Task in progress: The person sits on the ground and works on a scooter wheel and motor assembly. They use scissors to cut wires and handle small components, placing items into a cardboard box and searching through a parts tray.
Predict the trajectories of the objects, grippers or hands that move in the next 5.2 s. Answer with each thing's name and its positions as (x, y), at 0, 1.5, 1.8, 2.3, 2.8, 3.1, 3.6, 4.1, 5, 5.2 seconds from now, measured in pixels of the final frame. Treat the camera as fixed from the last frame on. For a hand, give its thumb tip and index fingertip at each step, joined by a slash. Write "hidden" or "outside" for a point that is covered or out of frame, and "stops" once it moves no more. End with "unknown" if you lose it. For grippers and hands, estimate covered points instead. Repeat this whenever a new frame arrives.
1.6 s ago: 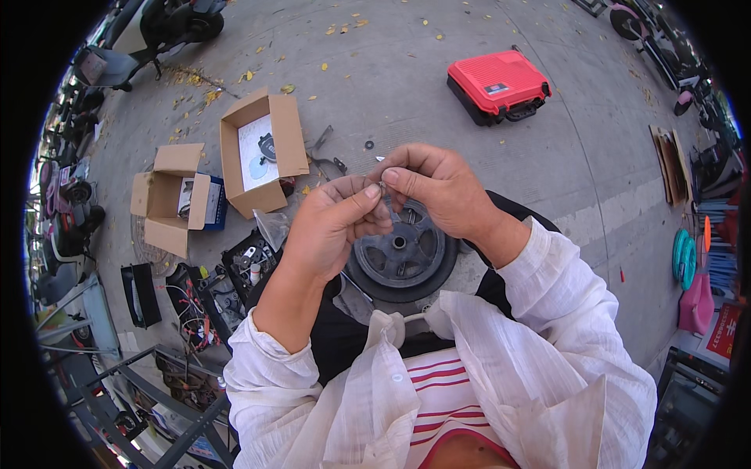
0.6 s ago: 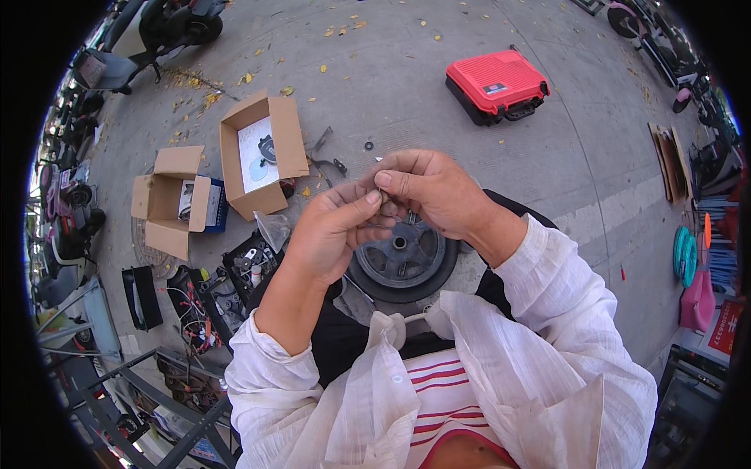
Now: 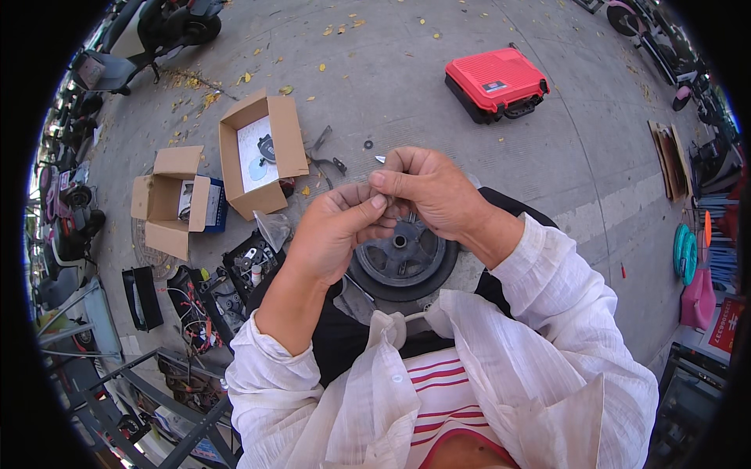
small clear plastic bag: (381, 195) (370, 188) (372, 187) (365, 185) (365, 179) (365, 178) (356, 181) (348, 172) (362, 188) (362, 190)
left hand: (379, 197)/(391, 197) (372, 195)/(384, 199) (373, 195)/(387, 201) (361, 192)/(372, 197) (361, 188)/(355, 176) (355, 188)/(350, 181) (351, 176)/(354, 174) (338, 175)/(350, 168) (360, 190)/(366, 188) (361, 192)/(367, 192)
right hand: (375, 175)/(384, 185) (377, 166)/(373, 175) (378, 163)/(380, 172) (379, 179)/(368, 167) (386, 176)/(380, 168) (385, 182)/(383, 172) (372, 197)/(376, 184) (369, 194)/(365, 177) (380, 194)/(380, 185) (379, 196)/(378, 184)

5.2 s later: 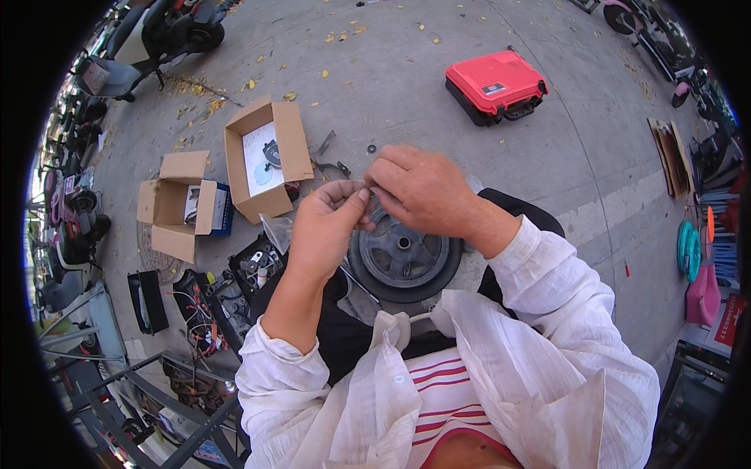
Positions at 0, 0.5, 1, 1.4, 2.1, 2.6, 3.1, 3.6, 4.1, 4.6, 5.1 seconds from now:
small clear plastic bag: (366, 188) (362, 192) (367, 191) (368, 187) (369, 191) (366, 191) (363, 185) (371, 187) (372, 187) (302, 170) hidden
left hand: (365, 190)/(370, 190) (363, 197)/(367, 199) (369, 202)/(362, 203) (355, 190)/(359, 195) (365, 198)/(360, 195) (365, 195)/(367, 199) (359, 189)/(363, 195) (367, 190)/(370, 198) (365, 190)/(371, 198) (293, 165)/(297, 168) (253, 191)/(250, 193)
right hand: (382, 192)/(381, 181) (382, 200)/(375, 190) (379, 199)/(382, 189) (383, 193)/(379, 180) (376, 195)/(377, 197) (379, 193)/(380, 181) (373, 179)/(370, 181) (370, 173)/(380, 184) (373, 169)/(372, 178) (396, 153)/(383, 165) (431, 138)/(421, 151)

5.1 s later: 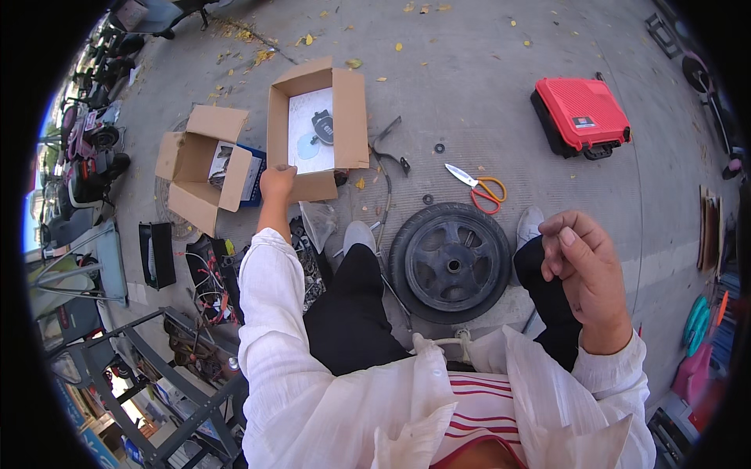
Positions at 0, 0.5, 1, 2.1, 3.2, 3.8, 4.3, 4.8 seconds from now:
left hand: (294, 168)/(289, 169) (280, 186)/(280, 184) (312, 191)/(308, 176) (323, 198)/(309, 179) (325, 195)/(318, 186) (316, 197)/(318, 198) (316, 199)/(323, 200) (318, 199)/(325, 201)
right hand: (567, 227)/(543, 229) (556, 206)/(537, 214) (560, 206)/(544, 219) (532, 152)/(528, 172) (527, 157)/(522, 180) (522, 155)/(516, 178) unknown

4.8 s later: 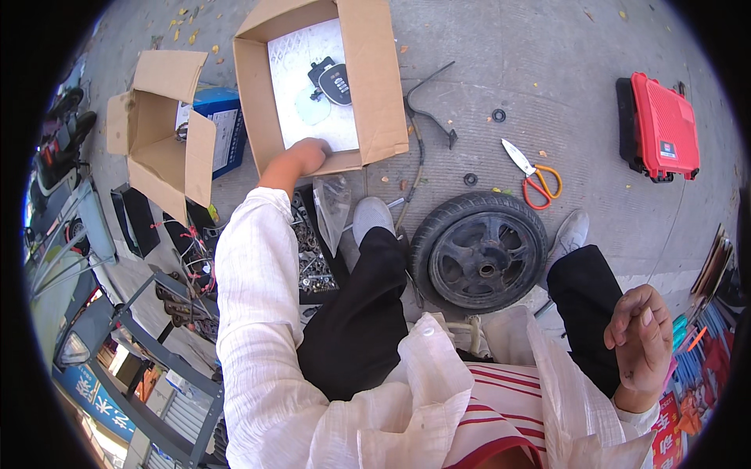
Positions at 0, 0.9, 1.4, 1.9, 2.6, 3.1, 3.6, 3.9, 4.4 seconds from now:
left hand: (320, 154)/(329, 155) (316, 156)/(328, 156) (326, 159)/(329, 156) (327, 153)/(323, 152) (324, 133)/(323, 127) (326, 133)/(325, 128) (332, 135)/(330, 129) (329, 138)/(325, 127) (333, 132)/(329, 128)

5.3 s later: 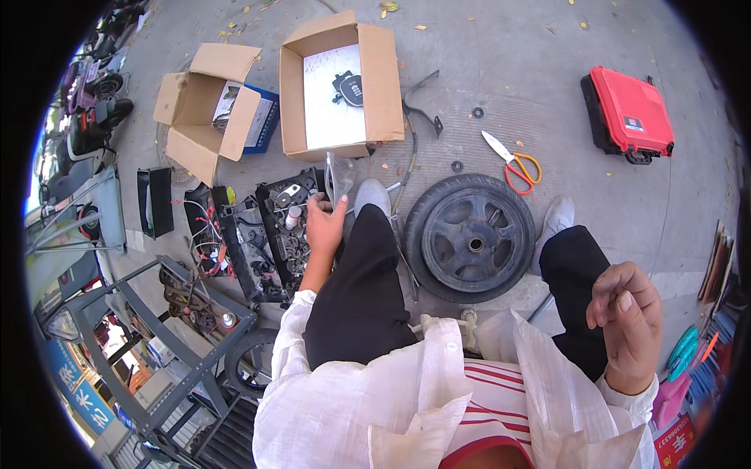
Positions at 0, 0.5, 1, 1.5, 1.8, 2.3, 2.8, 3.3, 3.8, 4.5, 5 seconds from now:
thin metal hex key: hidden hidden hidden hidden hidden hidden hidden hidden hidden (287, 206) (299, 221)
left hand: (339, 195)/(323, 196) (338, 201)/(331, 205) (339, 200)/(334, 207) (343, 305)/(339, 307) (354, 330)/(353, 333) (361, 319)/(361, 319) (319, 257)/(312, 247) (320, 250)/(309, 241) (321, 248)/(318, 246) (257, 212)/(261, 205) (273, 208)/(279, 206)
right hand: (628, 293)/(601, 285) (599, 299)/(579, 288) (551, 276)/(534, 269) (530, 248)/(513, 239) (508, 235)/(493, 228) (517, 225)/(504, 220) (558, 231)/(542, 229) (528, 220)/(515, 224) (532, 232)/(518, 235) (536, 249)/(522, 250) (531, 258)/(518, 258)

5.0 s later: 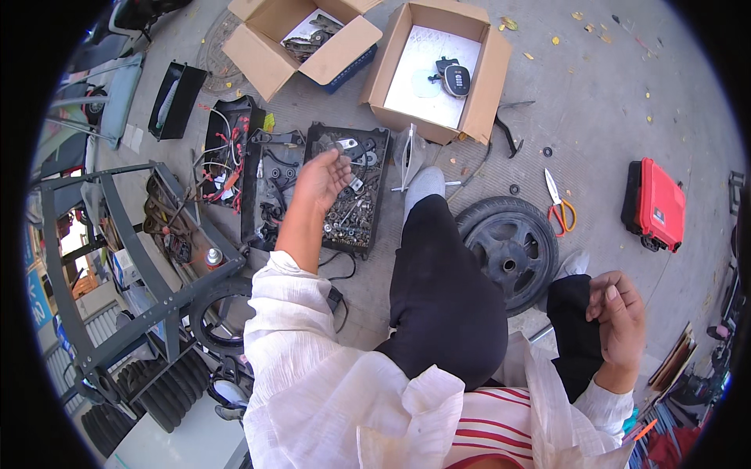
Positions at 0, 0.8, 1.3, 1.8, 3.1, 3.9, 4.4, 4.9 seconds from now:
thin metal hex key: (341, 179) (349, 211) (349, 211) (349, 211) hidden hidden hidden hidden
silver L-shaped hex key: hidden hidden hidden hidden hidden hidden (327, 172) (270, 77)
left hand: (335, 152)/(341, 153) (321, 169)/(326, 164) (346, 239)/(342, 229) (360, 236)/(351, 227) (263, 98)/(283, 91) (343, 175)/(342, 168) (337, 200)/(335, 194) (265, 89)/(270, 79)

